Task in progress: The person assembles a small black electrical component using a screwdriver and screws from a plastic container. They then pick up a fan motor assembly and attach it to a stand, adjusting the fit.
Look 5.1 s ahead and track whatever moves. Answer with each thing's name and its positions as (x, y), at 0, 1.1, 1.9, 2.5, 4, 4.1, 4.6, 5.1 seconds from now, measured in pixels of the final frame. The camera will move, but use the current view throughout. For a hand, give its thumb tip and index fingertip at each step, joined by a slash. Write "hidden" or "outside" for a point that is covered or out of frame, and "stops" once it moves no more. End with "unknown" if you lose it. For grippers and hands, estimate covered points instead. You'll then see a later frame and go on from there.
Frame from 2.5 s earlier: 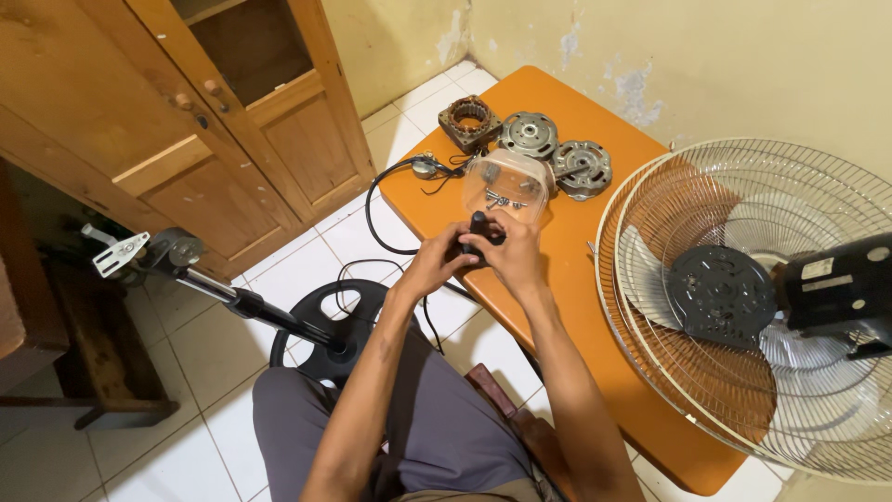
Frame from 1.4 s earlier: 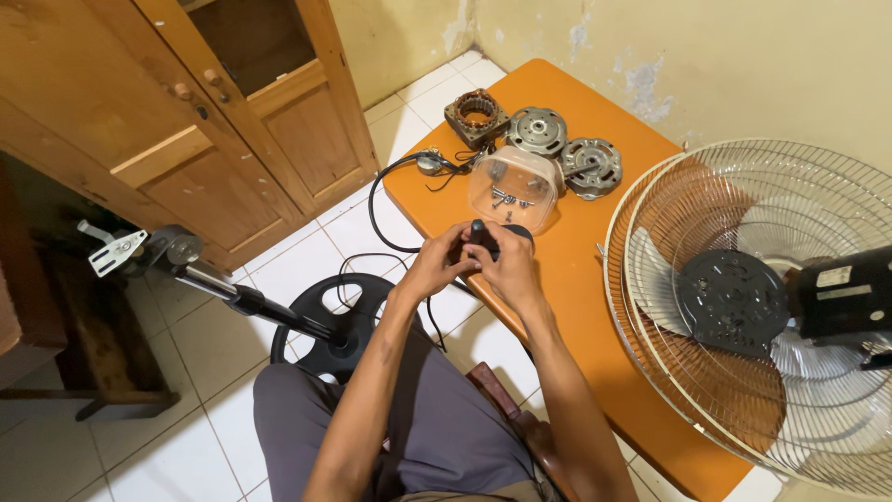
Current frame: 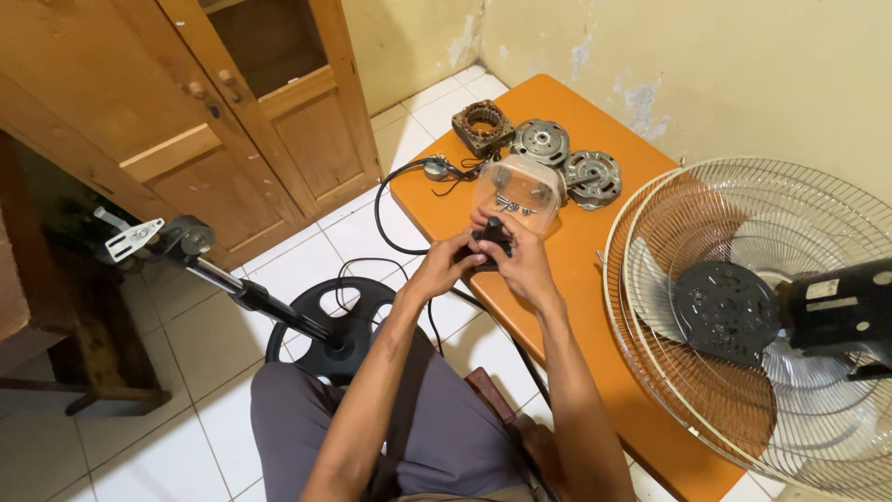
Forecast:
black-handled screwdriver: (493, 230) (489, 230) (488, 227) (488, 229) (490, 229) (492, 226) (564, 243) (550, 235)
left hand: (482, 259)/(473, 255) (480, 260)/(478, 241) (482, 260)/(480, 233) (482, 273)/(480, 230) (485, 273)/(479, 231) (487, 272)/(480, 229) (486, 277)/(476, 231) (490, 270)/(479, 234)
right hand: (482, 242)/(480, 212) (479, 240)/(474, 225) (477, 239)/(480, 226) (484, 243)/(482, 222) (482, 244)/(488, 225) (481, 240)/(486, 217) (549, 241)/(556, 235) (537, 225)/(546, 229)

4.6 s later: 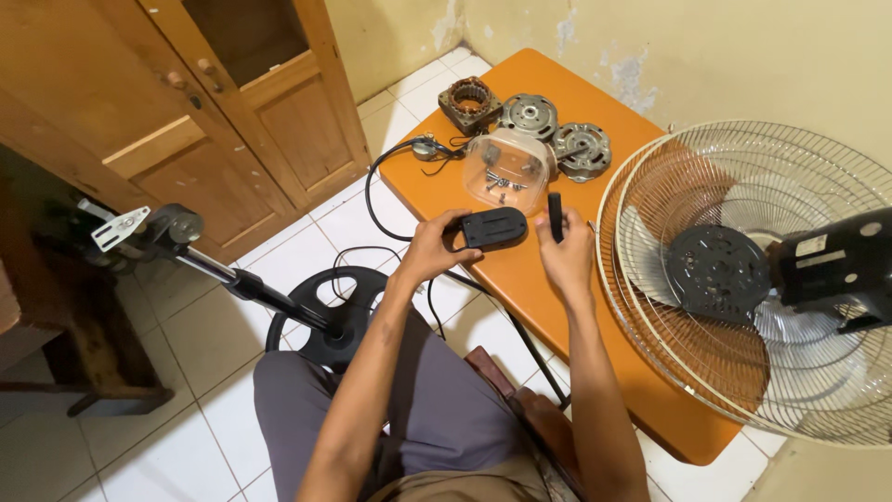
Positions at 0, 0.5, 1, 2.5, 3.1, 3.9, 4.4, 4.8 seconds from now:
black oval switch box: (493, 229) (491, 234) (491, 240) (457, 233) (434, 216) (446, 204) (469, 216) (467, 215)
black-handled screwdriver: (555, 219) (541, 212) (545, 199) (561, 215) (549, 221) (531, 236) (528, 258) (526, 251)
clear plastic container: (506, 172) (506, 172) (504, 163) (517, 179) (507, 191) (513, 196) (537, 217) (539, 218)
left hand: (479, 256)/(468, 212) (482, 249)/(471, 215) (478, 251)/(471, 218) (451, 256)/(442, 214) (450, 240)/(425, 199) (456, 226)/(432, 189) (473, 242)/(457, 195) (467, 238)/(451, 193)
right hand: (539, 218)/(546, 212) (528, 203)/(537, 208) (535, 188)/(538, 198) (546, 204)/(543, 223) (534, 211)/(540, 231) (525, 238)/(529, 227) (525, 266)/(548, 238) (523, 257)/(531, 251)

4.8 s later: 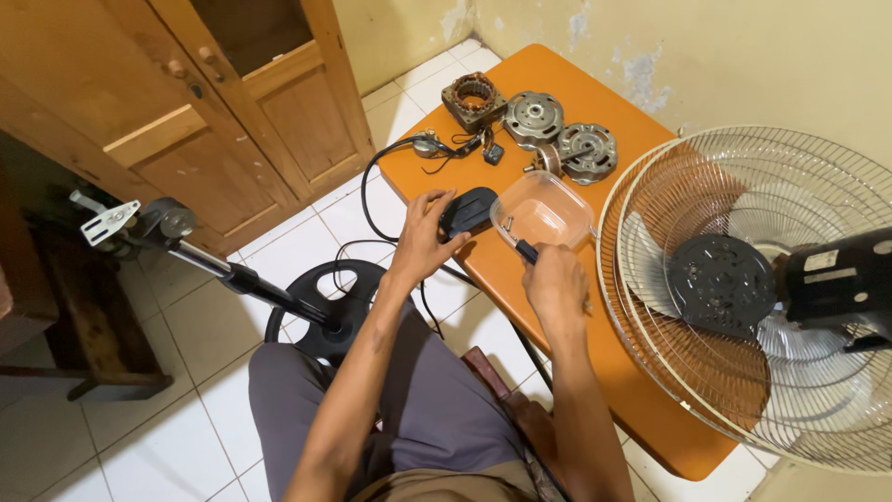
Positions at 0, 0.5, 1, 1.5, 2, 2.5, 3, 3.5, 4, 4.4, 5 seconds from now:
black-handled screwdriver: (527, 252) (521, 240) (488, 243) (515, 227) (503, 181) (552, 114) (533, 107) (532, 105) (506, 94) (430, 105) (366, 120)
copper-wound motor stator with wires: (474, 102) (474, 102) (474, 102) (474, 102) (474, 102) (474, 102) (476, 94) (472, 106) (426, 90) (334, 97) (265, 121)
round metal motor cover: (534, 119) (534, 119) (534, 119) (534, 119) (534, 119) (534, 119) (524, 109) (525, 108) (497, 90) (419, 95) (354, 108)
left hand: (467, 238)/(452, 190) (443, 213)/(448, 211) (469, 228)/(460, 231) (448, 209)/(450, 213) (442, 189)/(445, 172) (472, 135)/(475, 117) (472, 83)/(449, 68) (461, 98)/(444, 108) (408, 86)/(396, 92) (310, 102)/(311, 103) (238, 126)/(236, 119)
right hand: (524, 259)/(532, 253) (508, 244)/(520, 252) (471, 250)/(488, 247) (505, 240)/(511, 236) (494, 199)/(502, 189) (544, 125)/(549, 120) (512, 135)/(550, 81) (519, 134)/(550, 77) (487, 129)/(528, 52) (403, 139)/(449, 57) (342, 154)/(377, 66)

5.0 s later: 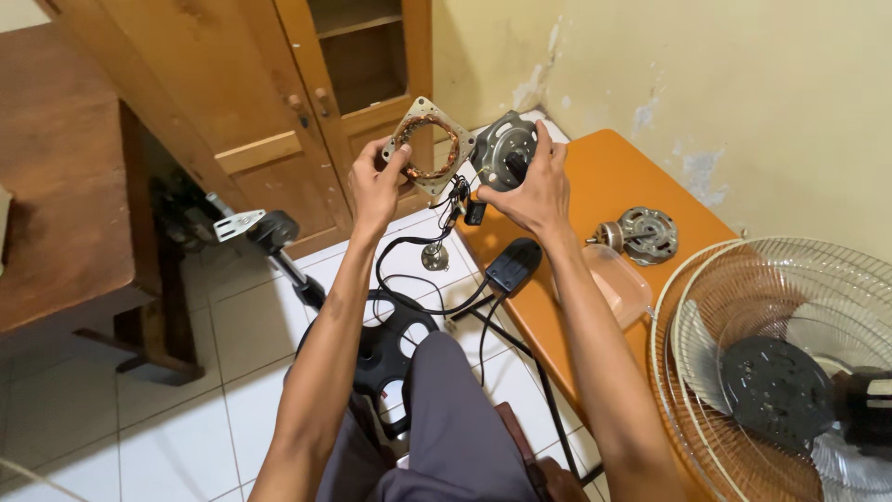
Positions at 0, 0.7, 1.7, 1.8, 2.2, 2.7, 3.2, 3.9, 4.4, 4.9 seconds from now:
black-handled screwdriver: (517, 167) (517, 173) (479, 216) (477, 216) (477, 220) (470, 232) (482, 245) (468, 240) stops
copper-wound motor stator with wires: (426, 146) (410, 157) (407, 205) (406, 204) (422, 212) (401, 223) (388, 231) (387, 219) (398, 218) (374, 227)
round metal motor cover: (505, 152) (496, 156) (451, 215) (451, 215) (450, 217) (431, 227) (426, 230) (420, 217) (434, 214) (414, 220)
left hand: (405, 146)/(400, 138) (385, 166)/(381, 149) (414, 194)/(415, 179) (414, 194)/(414, 182) (417, 202)/(419, 187) (430, 209)/(428, 187) (438, 235)/(430, 196) (418, 210)/(426, 193) (415, 202)/(424, 186) (424, 204)/(433, 181)
right hand: (484, 193)/(544, 122) (472, 199)/(518, 98) (455, 270)/(460, 165) (456, 270)/(460, 170) (459, 274)/(457, 174) (449, 288)/(454, 171) (430, 269)/(448, 198) (421, 269)/(439, 180) (427, 267)/(450, 175) (421, 285)/(443, 184)

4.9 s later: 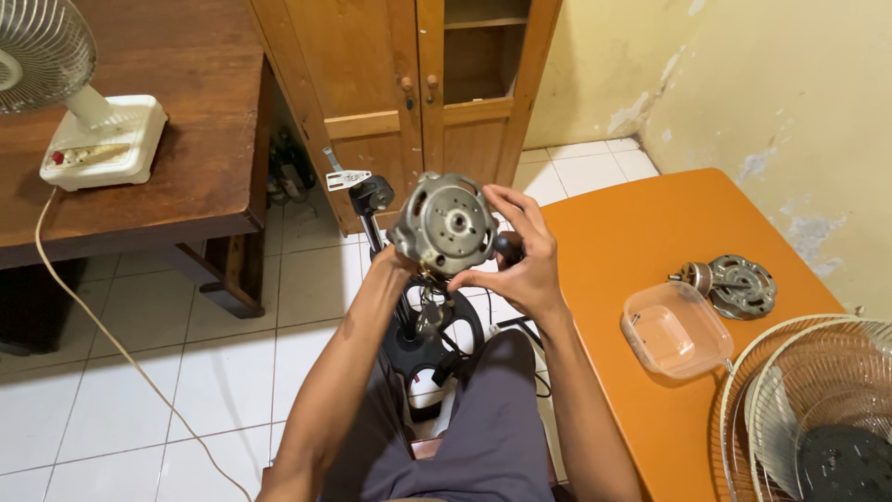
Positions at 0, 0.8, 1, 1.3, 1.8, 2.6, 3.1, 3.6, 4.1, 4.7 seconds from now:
black-handled screwdriver: (505, 247) (522, 244) (504, 255) (522, 252) (526, 247) (535, 243) (535, 222) (565, 233) (603, 247) (581, 251)
copper-wound motor stator with wires: (413, 226) (417, 223) (430, 229) (435, 227) (459, 228) (454, 225) (498, 238) (524, 238) (546, 247) (529, 244)
round metal motor cover: (452, 223) (458, 220) (468, 226) (478, 222) (495, 213) (506, 225) (535, 230) (592, 236) (581, 248) (560, 248)
left hand: (464, 211)/(475, 191) (463, 220)/(477, 215) (459, 231)/(473, 232) (452, 215)/(470, 218) (441, 200)/(477, 210) (452, 253)/(455, 184) (506, 289)/(507, 192) (526, 303)/(532, 210) (539, 314)/(557, 194) (533, 279)/(525, 197)
right hand: (449, 283)/(486, 189) (476, 251)/(504, 191) (459, 280)/(482, 188) (468, 275)/(503, 192) (489, 257)/(517, 189) (490, 273)/(531, 191) (540, 239)/(529, 205) (564, 296)/(612, 191) (538, 301)/(585, 201) (574, 287)/(568, 210)

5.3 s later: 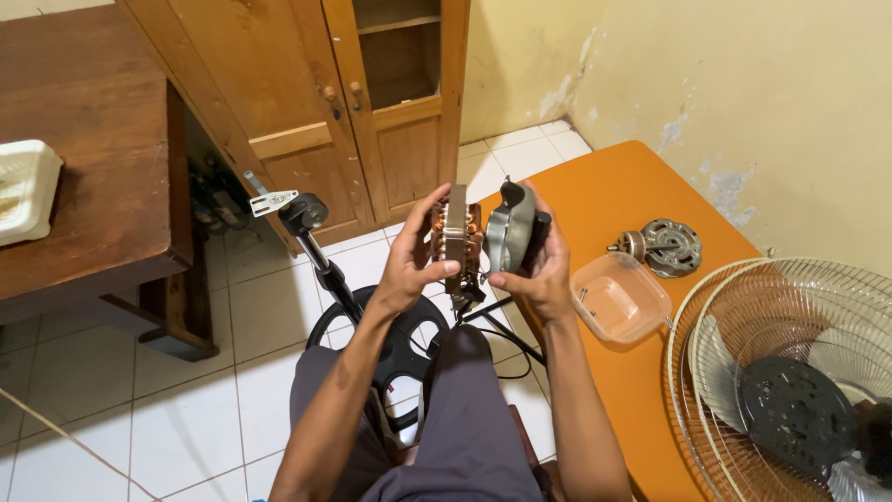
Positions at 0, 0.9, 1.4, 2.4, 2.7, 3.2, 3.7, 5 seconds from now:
black-handled screwdriver: (538, 237) (522, 247) (530, 252) (478, 230) (438, 222) (354, 188) (304, 209) (344, 234)
copper-wound motor stator with wires: (456, 236) (462, 236) (468, 237) (409, 223) (330, 219) (217, 204) (187, 203) (211, 218)
round metal motor cover: (509, 229) (493, 239) (497, 237) (438, 217) (369, 222) (258, 201) (230, 198) (255, 218)
black pedestal fan stand: (330, 278) (330, 278) (330, 278) (330, 278) (330, 278) (330, 278) (302, 274) (311, 277)
left hand: (458, 268)/(446, 189) (469, 268)/(460, 188) (472, 260)/(463, 195) (439, 263)/(411, 182) (365, 254)/(353, 206) (246, 220)/(239, 192) (213, 216)/(206, 193) (238, 241)/(231, 202)
right hand: (489, 280)/(524, 184) (482, 301)/(499, 200) (492, 294)/(501, 202) (433, 243)/(455, 205) (407, 223)/(404, 205) (329, 193)/(321, 179) (296, 232)/(280, 190) (313, 243)/(331, 193)

